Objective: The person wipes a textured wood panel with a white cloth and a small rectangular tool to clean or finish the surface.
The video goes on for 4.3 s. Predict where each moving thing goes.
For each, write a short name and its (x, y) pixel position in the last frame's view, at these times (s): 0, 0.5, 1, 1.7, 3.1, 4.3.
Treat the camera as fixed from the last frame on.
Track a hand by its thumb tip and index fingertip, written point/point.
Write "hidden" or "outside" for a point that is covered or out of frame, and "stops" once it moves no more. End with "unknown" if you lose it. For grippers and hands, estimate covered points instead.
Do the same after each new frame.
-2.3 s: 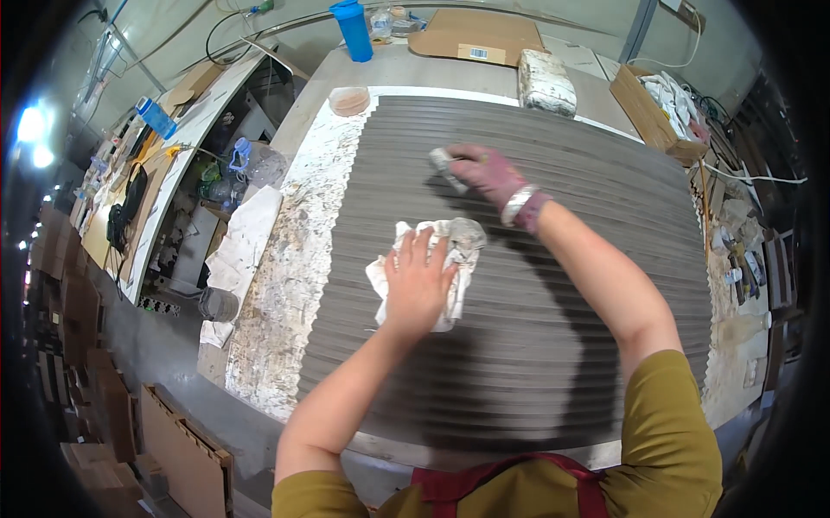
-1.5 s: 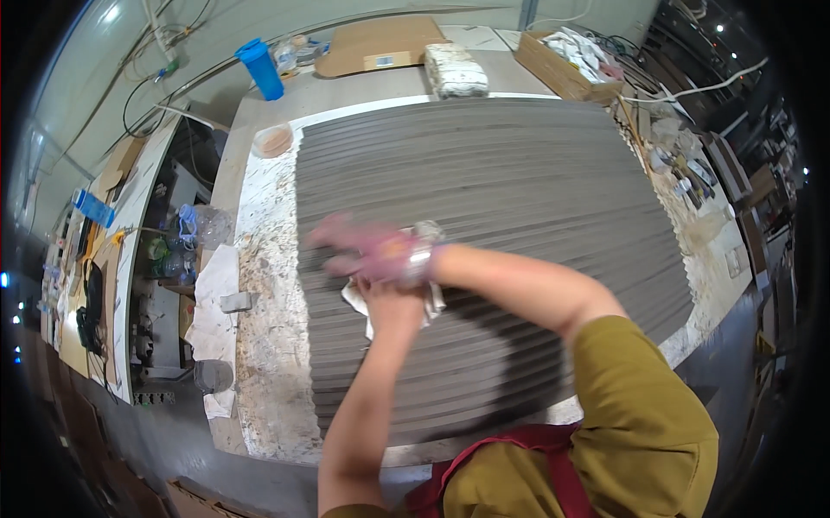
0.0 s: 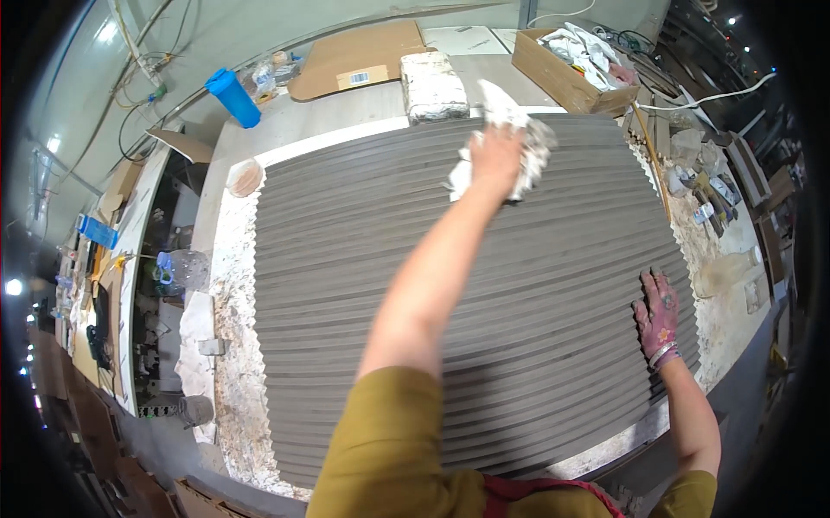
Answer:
white cloth: (502, 149) (263, 190) (379, 176) (574, 287) (455, 153) (664, 182)
left hand: (516, 148)/(515, 129) (266, 196)/(263, 185) (388, 181)/(388, 164) (570, 311)/(564, 262) (375, 319)/(361, 289) (375, 309)/(361, 281)
right hand: (640, 305)/(648, 276) (639, 306)/(647, 277) (643, 312)/(653, 283) (567, 289)/(558, 259) (449, 190)/(437, 164) (661, 178)/(661, 176)

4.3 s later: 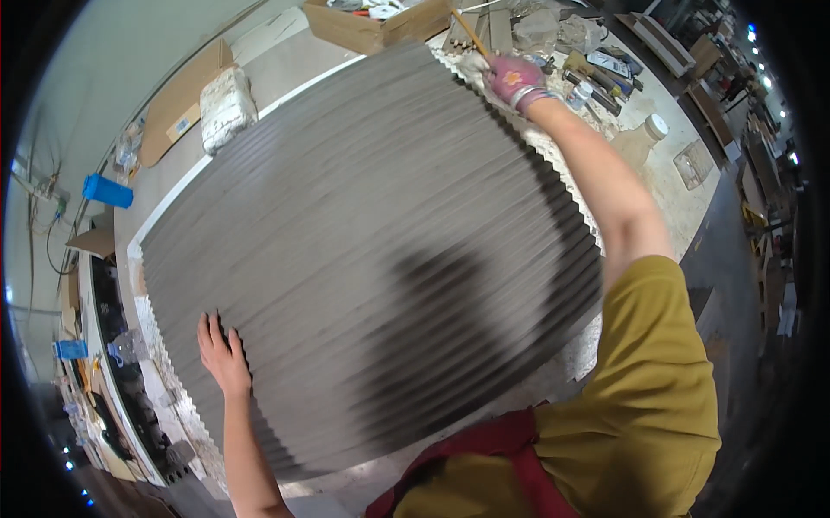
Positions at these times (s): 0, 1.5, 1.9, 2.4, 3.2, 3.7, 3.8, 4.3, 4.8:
white cloth: (488, 78) (325, 374) (549, 282) (301, 441) (294, 372) (177, 406) (179, 381) (181, 382) (176, 426)
left hand: (231, 333)/(212, 315) (340, 460)/(288, 438) (341, 457)/(292, 438) (333, 463)/(303, 451) (352, 390)/(334, 366) (190, 422)/(179, 410) (192, 400)/(174, 386) (204, 387)/(189, 371) (150, 430)/(148, 421)
right hand: (478, 75)/(483, 73) (358, 410)/(320, 398) (528, 295)/(523, 275) (354, 466)/(335, 420) (437, 349)/(428, 312) (434, 358)/(427, 320) stops

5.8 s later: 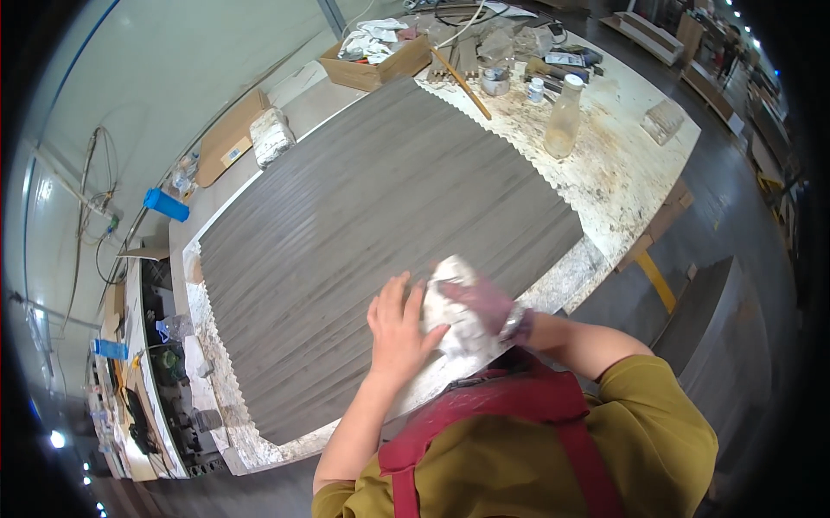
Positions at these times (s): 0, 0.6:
white cloth: (458, 311) (606, 168)
left hand: (443, 326)/(420, 288) (321, 327)/(302, 308)
right hand: (441, 280)/(433, 281) (584, 169)/(598, 144)

